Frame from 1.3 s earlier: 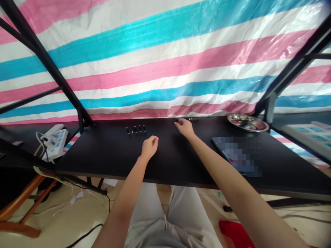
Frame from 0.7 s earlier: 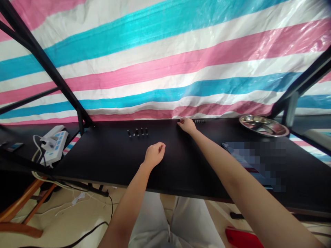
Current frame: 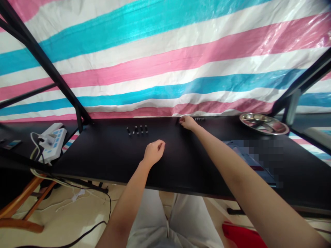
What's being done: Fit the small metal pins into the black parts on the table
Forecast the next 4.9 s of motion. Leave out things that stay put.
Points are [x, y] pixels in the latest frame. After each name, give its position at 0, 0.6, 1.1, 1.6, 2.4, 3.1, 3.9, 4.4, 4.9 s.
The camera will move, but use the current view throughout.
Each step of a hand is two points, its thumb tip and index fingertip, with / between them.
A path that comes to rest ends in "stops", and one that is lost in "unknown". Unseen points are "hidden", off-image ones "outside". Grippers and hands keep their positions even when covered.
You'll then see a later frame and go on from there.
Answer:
small black cylindrical part: [146, 128] [146, 128] [146, 128] [152, 132] [163, 139] [162, 140] [165, 140] [178, 124] [177, 123]
left hand: [163, 144]/[165, 146] [162, 144]/[164, 145] [155, 140]/[154, 136] [150, 133]/[144, 123] [161, 139]/[163, 137] [161, 141]/[163, 138] [161, 144]/[164, 138] [161, 144]/[164, 140] [163, 145]/[167, 144]
right hand: [181, 123]/[179, 122] [180, 123]/[180, 122] [185, 126]/[187, 124] [181, 136]/[180, 132] [178, 137]/[176, 133] [176, 138]/[173, 138] [168, 143]/[167, 142] [180, 126]/[180, 127] [178, 125]/[178, 125]

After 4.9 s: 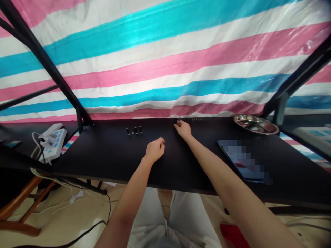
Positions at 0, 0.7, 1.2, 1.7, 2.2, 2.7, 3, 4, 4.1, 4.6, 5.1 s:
small black cylindrical part: [140, 130] [140, 130] [140, 130] [140, 130] [146, 131] [153, 132] [161, 137] [164, 138] [164, 138] [158, 136] [164, 139]
small translucent tube: hidden hidden hidden hidden hidden [157, 135] [167, 137] [168, 138] [168, 138] [166, 136] [168, 139]
left hand: [161, 144]/[165, 143] [162, 145]/[166, 143] [162, 144]/[166, 143] [158, 142]/[160, 137] [146, 134]/[137, 123] [151, 132]/[153, 131] [161, 137]/[160, 136] [162, 137]/[161, 136] [162, 137]/[161, 136] [156, 135]/[156, 135] [164, 137]/[163, 138]
right hand: [175, 125]/[176, 126] [179, 126]/[179, 124] [178, 125]/[178, 125] [179, 127]/[179, 125] [177, 131]/[177, 129] [172, 136]/[171, 134] [169, 137]/[168, 141] [168, 140]/[168, 138] [169, 140]/[169, 138] [171, 137]/[171, 136] [167, 140]/[167, 139]

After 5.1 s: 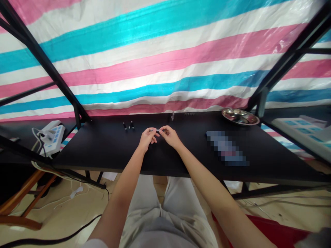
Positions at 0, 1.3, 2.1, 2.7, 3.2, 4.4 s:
small black cylindrical part: [157, 131] [155, 131] [168, 120] hidden hidden hidden
small translucent tube: [161, 130] hidden hidden [172, 118] stops
right hand: [160, 131]/[160, 131] [159, 132]/[160, 133] [169, 122]/[170, 122] [171, 122]/[172, 121] [172, 123]/[174, 121] [173, 124]/[175, 125]

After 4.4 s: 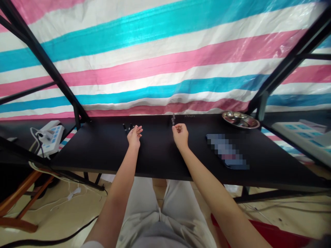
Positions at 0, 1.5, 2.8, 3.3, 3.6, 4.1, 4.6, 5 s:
small black cylindrical part: [134, 127] [154, 133] [156, 136] [166, 126] [169, 123] [170, 123] hidden hidden
small translucent tube: hidden [167, 129] [161, 138] hidden hidden hidden [174, 123] [174, 123]
left hand: [137, 125]/[138, 126] [158, 135]/[156, 133] [156, 134]/[156, 133] [153, 134]/[153, 132] [153, 136]/[154, 133] stops
right hand: [174, 127]/[176, 128] [172, 126]/[171, 134] [158, 139]/[156, 139] [163, 129]/[164, 131] [168, 126]/[169, 126] [169, 126]/[169, 126] [172, 125]/[173, 126] [172, 126]/[173, 126]

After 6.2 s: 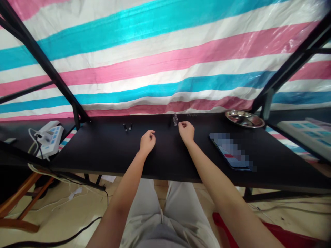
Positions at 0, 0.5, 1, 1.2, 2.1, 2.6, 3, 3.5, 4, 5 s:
small black cylindrical part: [131, 126] [135, 126] [139, 125] [140, 125] [159, 131] [158, 131] [156, 132] [157, 132] stops
left hand: [153, 137]/[155, 133] [138, 130]/[132, 125] [132, 130]/[131, 128] [140, 129]/[139, 128] [160, 133]/[159, 136] [158, 131]/[157, 133] [160, 134]/[158, 131] [160, 133]/[158, 134] [161, 134]/[159, 134] [162, 136]/[159, 133]
right hand: [179, 124]/[179, 124] [176, 127]/[174, 126] [174, 127]/[173, 127] [174, 127]/[172, 128] [162, 136]/[160, 133] [163, 134]/[160, 132] [166, 131]/[165, 134] [166, 131]/[165, 134] [169, 133]/[167, 134] [165, 136]/[164, 134]

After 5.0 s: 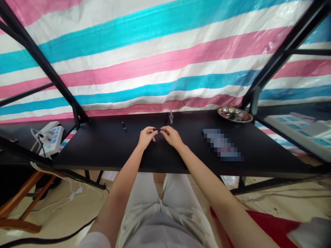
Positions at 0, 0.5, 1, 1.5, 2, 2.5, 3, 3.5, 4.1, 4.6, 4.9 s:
small black cylindrical part: [155, 130] [154, 129] [149, 128] [152, 129] [159, 125] [166, 121] [167, 122] [168, 122] hidden hidden hidden
small black cylindrical part: [124, 125] [124, 125] [124, 125] [124, 125] [124, 125] [124, 125] [124, 125] [124, 125] [126, 125] [145, 126] [153, 129]
small translucent tube: [161, 130] [161, 130] [165, 128] [173, 123] stops
left hand: [158, 131]/[155, 129] [157, 131]/[156, 129] [153, 128]/[150, 128] [155, 131]/[153, 130] [161, 126]/[159, 126] [166, 123]/[165, 123] [168, 124]/[166, 124] [142, 124]/[138, 119] [132, 124]/[127, 122] [145, 125]/[147, 124] [153, 130]/[156, 129]
right hand: [161, 132]/[160, 130] [160, 132]/[158, 131] [166, 130]/[165, 129] [172, 124]/[172, 125] [171, 124]/[172, 124] [171, 124]/[173, 124] [171, 125]/[173, 124] [172, 127]/[175, 125] [168, 126]/[168, 128] [159, 131]/[158, 130] [159, 130]/[159, 135]

